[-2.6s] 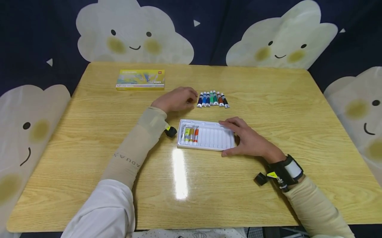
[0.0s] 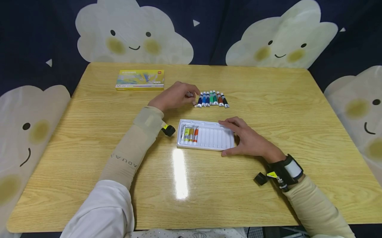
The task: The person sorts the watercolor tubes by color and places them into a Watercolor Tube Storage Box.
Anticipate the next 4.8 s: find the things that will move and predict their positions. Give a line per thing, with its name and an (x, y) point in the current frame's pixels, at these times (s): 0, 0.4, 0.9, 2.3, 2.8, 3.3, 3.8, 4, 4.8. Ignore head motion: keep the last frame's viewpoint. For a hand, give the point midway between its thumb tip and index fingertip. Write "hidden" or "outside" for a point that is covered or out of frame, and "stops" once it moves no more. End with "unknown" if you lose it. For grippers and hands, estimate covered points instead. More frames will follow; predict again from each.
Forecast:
dark red paint tube: (193, 99) (194, 98) (197, 97) (207, 113) (203, 130) (201, 135) stops
left hand: (199, 97) (202, 92) (206, 91) (214, 111) (212, 125) (211, 131) (209, 132) stops

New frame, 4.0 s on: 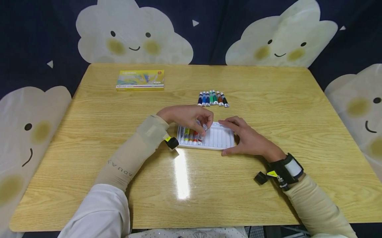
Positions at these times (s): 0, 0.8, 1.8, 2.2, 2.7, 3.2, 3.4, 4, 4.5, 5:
left hand: (208, 131) (207, 133) (210, 134) (209, 134) (208, 134) (204, 139) (203, 139) (201, 137) (209, 137) (210, 114)

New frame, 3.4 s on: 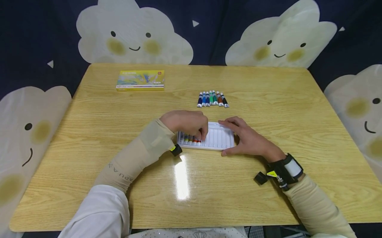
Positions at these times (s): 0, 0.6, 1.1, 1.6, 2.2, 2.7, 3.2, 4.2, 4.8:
left hand: (203, 139) (201, 137) (209, 137) (210, 114) (205, 100) (206, 100) (205, 101) (207, 102) (202, 105)

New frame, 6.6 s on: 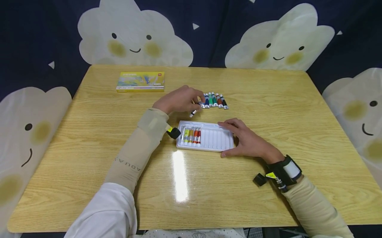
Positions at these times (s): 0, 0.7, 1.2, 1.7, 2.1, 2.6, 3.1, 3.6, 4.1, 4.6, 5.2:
dark purple paint tube: (196, 110) (199, 115) (206, 122) (205, 135) (206, 137) stops
left hand: (205, 107) (207, 111) (215, 116) (214, 129) (214, 131) (212, 132) (211, 134) stops

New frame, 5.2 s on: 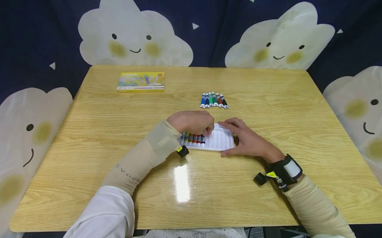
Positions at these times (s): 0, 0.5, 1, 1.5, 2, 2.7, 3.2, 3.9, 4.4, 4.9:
bright blue paint tube: (203, 100) (203, 100) (203, 100) (203, 100) (203, 100) (202, 103) (198, 106) (198, 106) (199, 109) (207, 108)
left hand: (209, 136) (210, 136) (214, 129) (210, 110) (206, 102) (204, 105) (203, 109) (205, 108) (209, 108) (214, 112)

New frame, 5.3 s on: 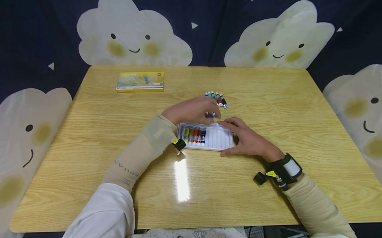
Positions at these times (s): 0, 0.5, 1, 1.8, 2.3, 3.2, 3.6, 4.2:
bright blue paint tube: (211, 115) (213, 126) (211, 135) (210, 138) (209, 138) stops
left hand: (217, 119) (221, 128) (220, 132) (221, 135) (218, 135) (215, 135) (213, 135) (211, 135)

